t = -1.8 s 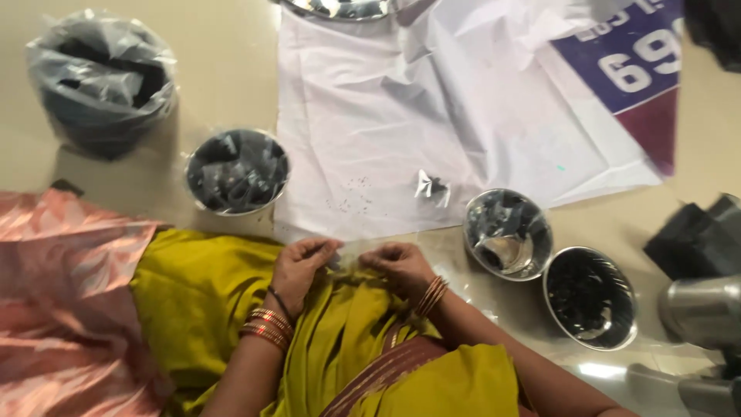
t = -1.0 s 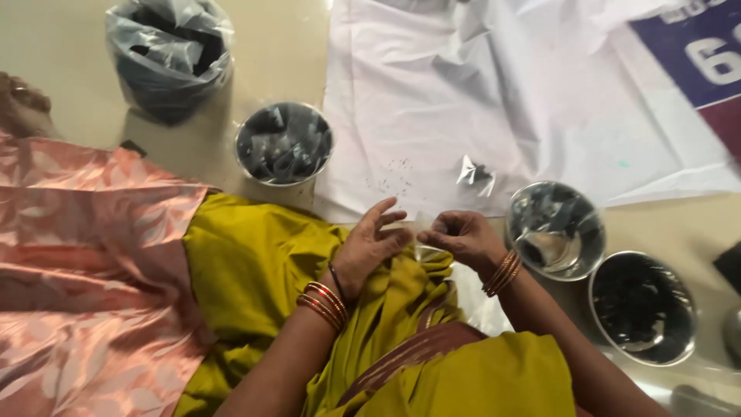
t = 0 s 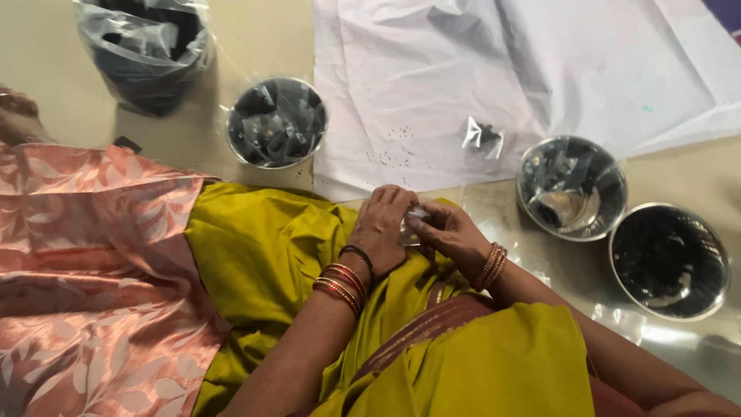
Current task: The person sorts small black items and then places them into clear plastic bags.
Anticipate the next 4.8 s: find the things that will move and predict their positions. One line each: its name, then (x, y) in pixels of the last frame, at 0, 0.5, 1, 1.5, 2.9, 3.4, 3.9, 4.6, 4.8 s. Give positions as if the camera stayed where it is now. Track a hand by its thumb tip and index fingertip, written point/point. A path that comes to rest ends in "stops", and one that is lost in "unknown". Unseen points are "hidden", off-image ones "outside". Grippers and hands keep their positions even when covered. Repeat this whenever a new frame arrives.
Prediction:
small clear plastic bag: (411, 224) (419, 226) (427, 229) (434, 231) (416, 240) (410, 228) (389, 219) (371, 200) (356, 191)
left hand: (405, 234)/(414, 201) (423, 233)/(437, 216) (423, 244)/(439, 223) (413, 242)/(434, 215) (406, 253)/(412, 221) (407, 244)/(404, 210) (383, 231)/(383, 204) (372, 208)/(370, 193) (372, 204)/(365, 187)
right hand: (416, 221)/(404, 215) (416, 231)/(408, 211) (417, 225)/(411, 217) (415, 229)/(409, 220) (410, 229)/(405, 224) (407, 233)/(394, 228) (393, 237)/(399, 228) (606, 189)/(598, 186) (664, 211)/(658, 205)

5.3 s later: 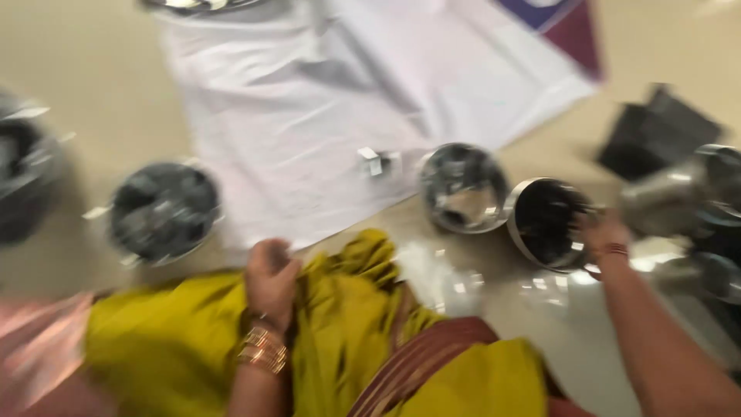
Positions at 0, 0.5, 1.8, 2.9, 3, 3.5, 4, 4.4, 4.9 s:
small clear plastic bag: (278, 255) (261, 246) (259, 239) (257, 239) (256, 237) (253, 236) (250, 235) (245, 256) (235, 255)
round steel bowl: (551, 224) (593, 195) (309, 200) (309, 200) (309, 200) (309, 200) (309, 200) (309, 200) (291, 220)
small filled plastic packet: (376, 162) (376, 162) (388, 150) (377, 156) (375, 149) (479, 178) hidden hidden hidden
heap of small black pieces: (550, 224) (591, 192) (321, 200) (321, 200) (321, 200) (321, 200) (321, 200) (321, 200) (274, 227)
left hand: (294, 259)/(282, 244) (282, 250)/(268, 239) (277, 242)/(264, 234) (272, 244)/(263, 239) (273, 241)/(262, 236) (271, 241)/(257, 232) (266, 237)/(257, 231) (263, 255)/(248, 246) (254, 255)/(239, 245)
right hand: (577, 213)/(598, 209) (625, 200)/(636, 217) (379, 188)/(383, 146) (372, 156)/(370, 161) (378, 146)/(371, 146) (493, 178)/(477, 174) (485, 182)/(462, 180) (370, 200)/(346, 189) (303, 257)/(278, 223)

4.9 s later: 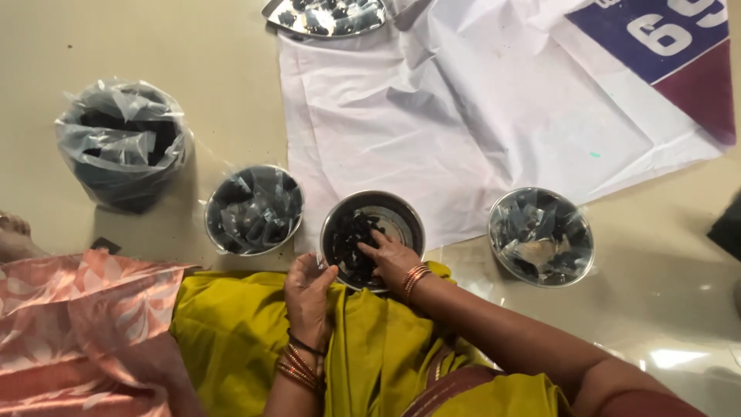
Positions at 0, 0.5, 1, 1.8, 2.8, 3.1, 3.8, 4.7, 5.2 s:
small clear plastic bag: (318, 264) (319, 263) (322, 263) (324, 258) (332, 252) stops
round steel bowl: (372, 240) (374, 241) (435, 108) (508, 75) (619, 179) stops
heap of small black pieces: (355, 243) (369, 248) (432, 115) (425, 127) stops
small handful of black pieces: hidden hidden hidden hidden hidden hidden (384, 194) (374, 211) (374, 211)
left hand: (335, 267)/(324, 256) (333, 266)/(319, 255) (337, 264)/(325, 254) (337, 265)/(325, 253) (345, 257)/(335, 245) stops
right hand: (377, 277)/(359, 241) (410, 219)/(419, 218) (466, 117)/(470, 86) (547, 89)/(551, 67) (537, 191)/(530, 178) (454, 180)/(442, 157) (392, 198)/(383, 184) (397, 198)/(385, 188) (404, 199)/(391, 190)

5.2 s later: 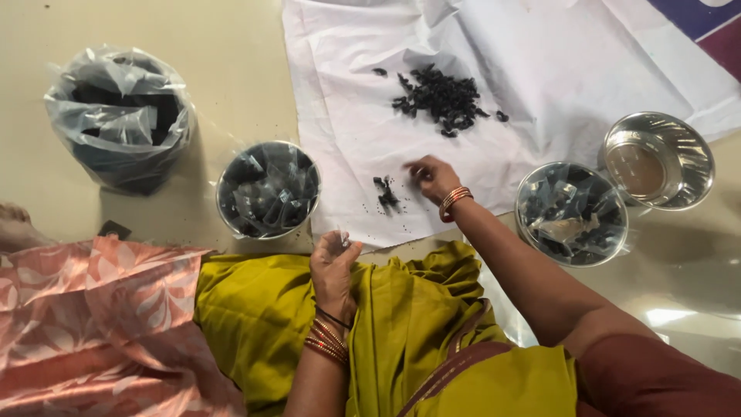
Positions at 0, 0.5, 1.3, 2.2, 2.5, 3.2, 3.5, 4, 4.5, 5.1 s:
right hand: (417, 180)/(403, 170) (408, 181)/(404, 176) (389, 197)/(375, 191) (427, 177)/(415, 164) (463, 137)/(464, 115) (458, 148)/(454, 145) (454, 151)/(449, 144) (436, 157)/(430, 149) (448, 157)/(446, 147) (449, 167)/(438, 158)

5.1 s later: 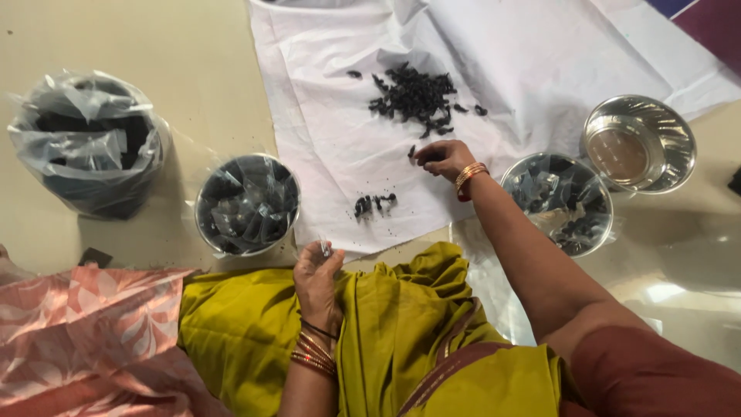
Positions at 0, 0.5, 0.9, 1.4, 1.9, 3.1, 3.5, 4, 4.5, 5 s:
small clear plastic bag: (325, 249) (326, 245) (326, 245) (327, 247) (322, 249) (328, 248) (336, 243) (348, 236) (383, 208) (388, 225)
left hand: (339, 251)/(328, 245) (339, 247)/(328, 241) (340, 248)/(328, 241) (339, 249)/(328, 243) (336, 251)/(326, 245) (345, 252)/(326, 234) (348, 248)/(329, 230) (353, 242)/(346, 223) (371, 234)/(365, 203) (404, 262)/(363, 204)
right hand: (428, 165)/(416, 156) (420, 151)/(414, 144) (399, 178)/(387, 172) (395, 159)/(383, 150) (429, 138)/(422, 129) (361, 196)/(363, 189) (372, 172)/(378, 184) (357, 230)/(356, 231) (395, 207)/(399, 216) (385, 224)/(403, 230)

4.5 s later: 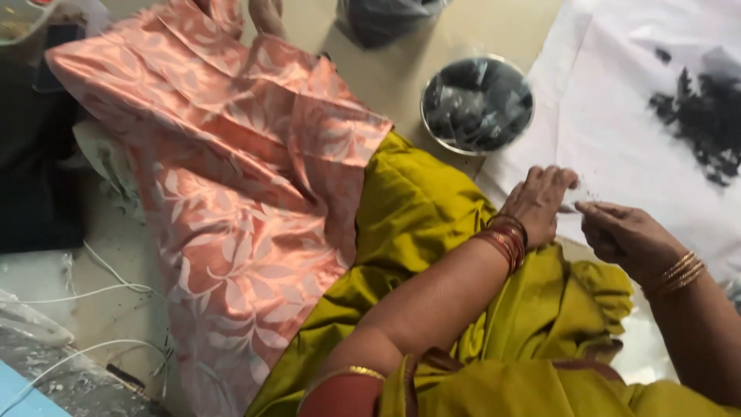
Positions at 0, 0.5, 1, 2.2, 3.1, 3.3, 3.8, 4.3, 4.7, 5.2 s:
small clear plastic bag: (575, 199) (567, 217) (562, 221) (566, 220) (553, 200) (559, 202) (565, 205) (568, 209) (567, 210) (564, 198)
small handful of black pieces: hidden hidden hidden hidden (632, 191) (626, 185) (608, 185) (591, 193) (589, 189) (557, 217)
left hand: (546, 213)/(570, 183) (570, 256)/(573, 181) (562, 219)/(561, 220) (545, 223)/(564, 195) (557, 217)/(558, 190) (562, 222)/(565, 190) (569, 229)/(572, 188) (559, 233)/(567, 192) (551, 229)/(565, 193) (579, 209)/(574, 180)
right hand: (588, 207)/(577, 217) (568, 213)/(575, 231) (564, 206)/(558, 225) (565, 210)/(561, 213) (660, 148)/(644, 174) (665, 148)/(637, 168) (660, 149)/(627, 169) (626, 161)/(610, 165) (647, 164)/(607, 162) (685, 172)/(650, 157)

